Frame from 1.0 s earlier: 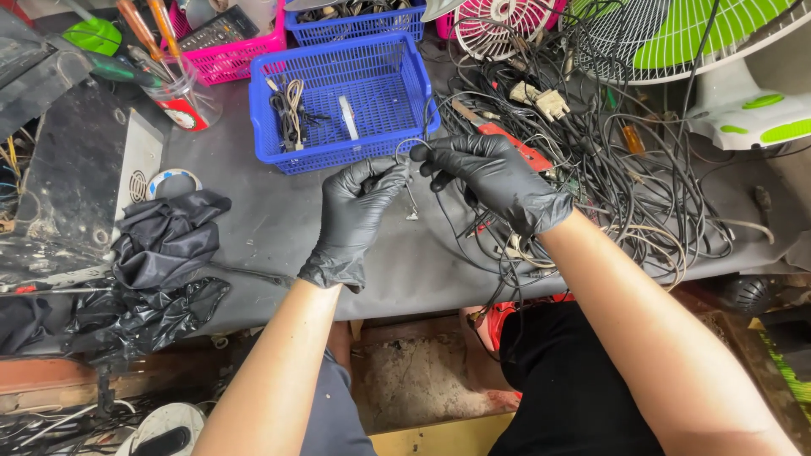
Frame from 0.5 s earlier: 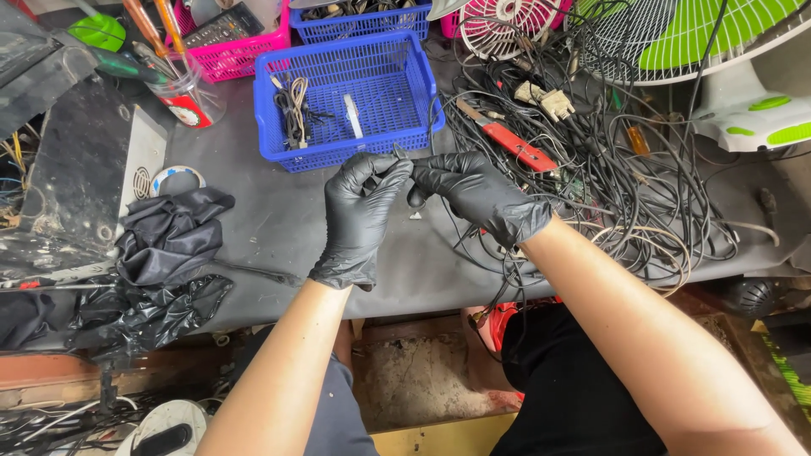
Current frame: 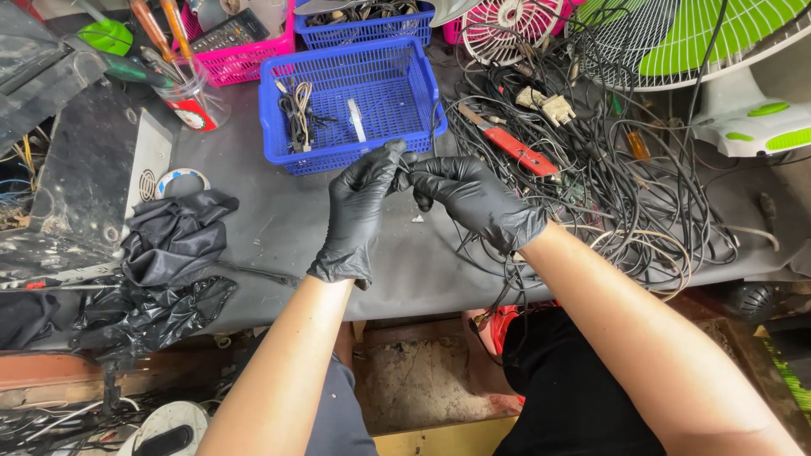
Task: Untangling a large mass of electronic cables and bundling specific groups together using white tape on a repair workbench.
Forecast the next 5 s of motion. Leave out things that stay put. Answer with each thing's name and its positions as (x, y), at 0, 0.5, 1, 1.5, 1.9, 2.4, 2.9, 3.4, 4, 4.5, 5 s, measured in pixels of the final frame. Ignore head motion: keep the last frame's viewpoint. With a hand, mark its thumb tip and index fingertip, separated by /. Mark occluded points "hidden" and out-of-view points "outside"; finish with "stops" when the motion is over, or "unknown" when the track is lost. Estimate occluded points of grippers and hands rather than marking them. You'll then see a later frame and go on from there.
thin black cable: (407, 165) (403, 173) (404, 164) (398, 166) (395, 175) (376, 176) (416, 179) (421, 189) (420, 194) (413, 166) (404, 152)
left hand: (396, 155)/(393, 137) (386, 151)/(384, 143) (405, 157)/(401, 151) (382, 148)/(404, 140) (382, 151)/(390, 142) (356, 141)/(367, 143) (413, 176)/(423, 183) (424, 185)/(433, 195) (420, 201)/(428, 209) (403, 189)/(416, 191) (392, 161)/(404, 165)
right hand: (416, 179)/(405, 178) (414, 183)/(406, 180) (414, 177)/(410, 179) (411, 176)/(413, 183) (407, 190)/(408, 202) (411, 185)/(405, 175) (433, 179)/(422, 166) (429, 185)/(420, 176) (420, 194)/(411, 188) (427, 159)/(425, 160) (411, 156)/(415, 151)

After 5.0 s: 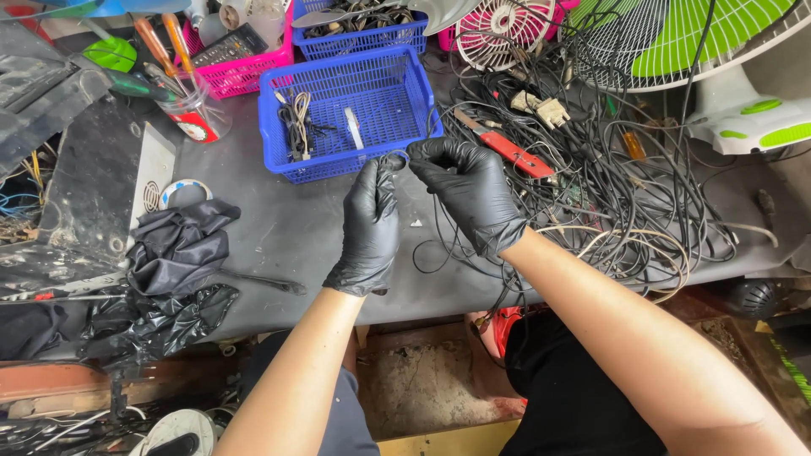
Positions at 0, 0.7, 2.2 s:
thin black cable: (399, 158) (374, 173) (418, 194)
left hand: (387, 167)/(399, 170) (364, 161)/(370, 158) (417, 192)/(422, 195)
right hand: (406, 162)/(410, 156) (374, 189)/(366, 175) (413, 196)/(407, 189)

